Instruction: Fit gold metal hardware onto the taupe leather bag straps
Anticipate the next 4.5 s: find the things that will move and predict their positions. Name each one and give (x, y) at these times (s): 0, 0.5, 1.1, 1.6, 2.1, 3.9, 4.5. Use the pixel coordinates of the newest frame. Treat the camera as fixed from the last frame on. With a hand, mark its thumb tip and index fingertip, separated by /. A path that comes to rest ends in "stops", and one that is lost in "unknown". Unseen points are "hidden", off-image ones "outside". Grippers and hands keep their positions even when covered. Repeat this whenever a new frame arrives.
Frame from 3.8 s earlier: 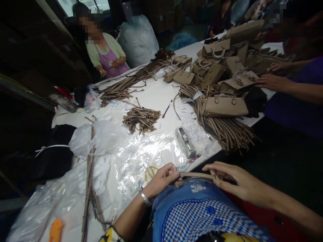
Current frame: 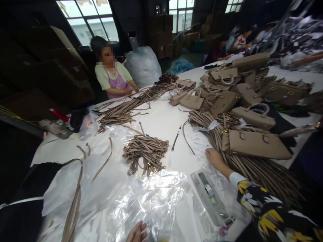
long taupe leather strap: hidden hidden (234, 166) (220, 157) (199, 140) outside (250, 202)
long taupe leather strap: hidden hidden (220, 164) (199, 152) (189, 143) (196, 167) (196, 167)
right hand: (204, 151)/(205, 149) (223, 160)/(226, 161) (243, 200)/(234, 197) (248, 191)/(243, 190) (257, 191)/(247, 188) unknown

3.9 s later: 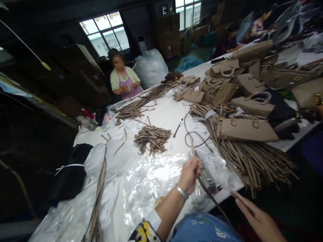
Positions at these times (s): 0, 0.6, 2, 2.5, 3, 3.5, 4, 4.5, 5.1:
long taupe leather strap: (201, 180) (220, 161) (308, 224) (280, 239) outside (217, 211) (241, 210) (249, 209) (235, 213)
short taupe strap with gold buckle: hidden (157, 147) (195, 201) (184, 181) (232, 200) (195, 170) (199, 183) (210, 192) (205, 190)
left hand: (196, 157)/(199, 161) (167, 149)/(167, 148) (199, 213)/(197, 210) (194, 194)/(191, 193) (233, 200)/(238, 214) (185, 151)/(186, 147) (180, 167)/(168, 154) (207, 191)/(213, 195) (212, 194)/(214, 186)

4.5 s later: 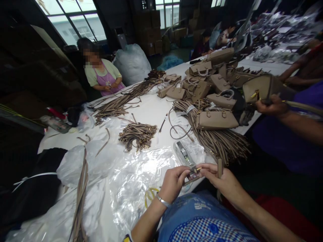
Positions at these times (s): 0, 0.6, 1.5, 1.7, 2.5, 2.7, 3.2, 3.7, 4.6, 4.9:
long taupe leather strap: (220, 176) (211, 181) (213, 187) (199, 174) (218, 171) (212, 164) (219, 183) (224, 174) (231, 184) (229, 178)
short taupe strap with gold buckle: (192, 171) (188, 170) (202, 190) (192, 178) (200, 185) (196, 182) (197, 185) (195, 183) (197, 183) (200, 185)
left hand: (190, 170)/(195, 173) (193, 171)/(195, 165) (217, 197)/(218, 189) (203, 182)/(205, 176) (207, 184)/(211, 191) (205, 182)/(207, 181) (204, 185)/(206, 180) (204, 182)/(204, 181) (208, 184)/(207, 179) (213, 192)/(212, 183)
right hand: (200, 170)/(197, 168) (205, 170)/(199, 185) (212, 164)/(193, 164) (201, 173)/(190, 164) (224, 162)/(221, 163) (215, 174)/(213, 175) (210, 184)/(206, 181) (214, 175)/(210, 175) (213, 185)/(209, 183) (216, 178)/(209, 178)

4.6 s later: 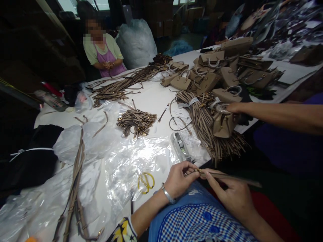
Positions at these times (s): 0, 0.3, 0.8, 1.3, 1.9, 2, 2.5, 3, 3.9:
long taupe leather strap: (225, 177) (224, 171) (218, 177) (206, 174) (198, 158) (193, 148) (194, 145) (198, 155) (187, 164)
short taupe strap with gold buckle: (191, 172) (194, 175) (196, 178) (193, 174) (195, 163) (192, 157) (201, 159) (209, 169) (216, 152)
left hand: (202, 174)/(201, 170) (207, 182)/(206, 174) (206, 185)/(202, 174) (203, 177)/(201, 171) (203, 160)/(205, 160) (195, 151)/(198, 156) (201, 146)/(202, 155) (209, 158)/(201, 164) (184, 171)/(184, 173)
right hand: (206, 176)/(202, 173) (211, 170)/(204, 169) (242, 171)/(230, 173) (212, 173)/(216, 185) (204, 154)/(207, 163) (206, 144)/(198, 146) (206, 151)/(197, 142) (215, 159)/(204, 151) (223, 154)/(211, 145)

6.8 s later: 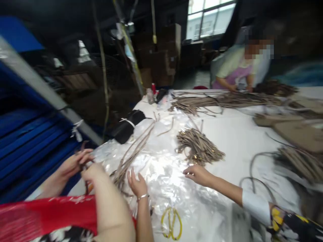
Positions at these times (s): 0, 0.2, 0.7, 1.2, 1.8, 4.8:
long taupe leather strap: (242, 185) (242, 185) (242, 185) (281, 236) (315, 163) (291, 158)
long taupe leather strap: hidden hidden outside outside outside (302, 226)
right hand: (187, 174)/(184, 173) (261, 192)/(256, 191) outside outside outside (321, 188)/(310, 194)

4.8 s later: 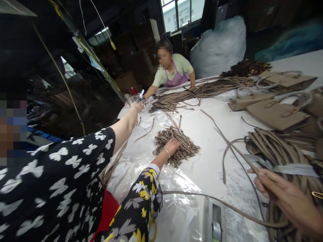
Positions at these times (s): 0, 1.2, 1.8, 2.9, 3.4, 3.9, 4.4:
long taupe leather strap: (232, 148) outside stops
long taupe leather strap: (242, 215) outside outside outside outside outside outside
short taupe strap with gold buckle: (176, 143) outside outside (196, 241) outside (193, 241) outside
left hand: (181, 147)/(182, 147) (186, 230)/(183, 212) outside outside outside outside outside
right hand: (258, 174)/(254, 181) outside outside/(216, 232) outside outside outside outside

